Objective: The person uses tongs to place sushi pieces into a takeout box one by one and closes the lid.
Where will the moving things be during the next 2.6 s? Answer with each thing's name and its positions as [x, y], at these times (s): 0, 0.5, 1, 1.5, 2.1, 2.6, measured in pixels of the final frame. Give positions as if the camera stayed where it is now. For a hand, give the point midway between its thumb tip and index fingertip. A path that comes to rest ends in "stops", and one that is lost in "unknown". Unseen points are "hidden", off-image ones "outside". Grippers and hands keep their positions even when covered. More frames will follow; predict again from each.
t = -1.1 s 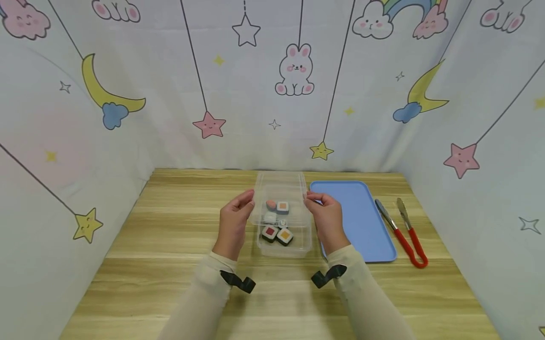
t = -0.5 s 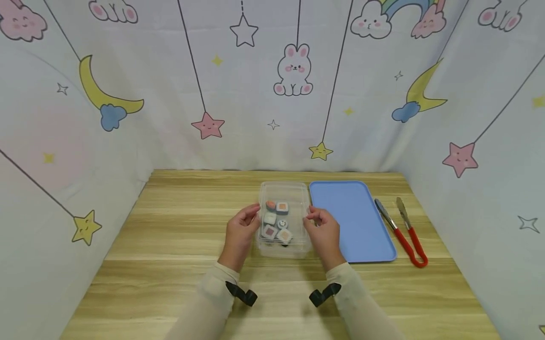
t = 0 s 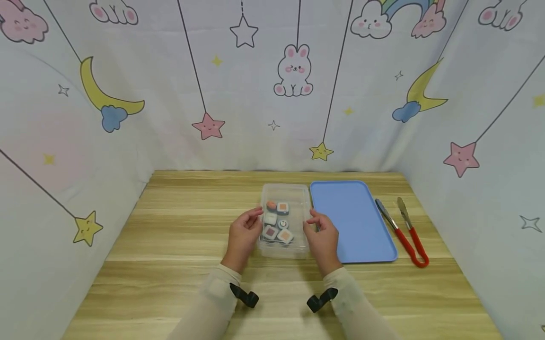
left hand: [258, 217] [260, 217] [261, 220] [263, 221] [266, 221] [283, 214]
right hand: [301, 221] [301, 222] [305, 221] [304, 214] [304, 214] [284, 214]

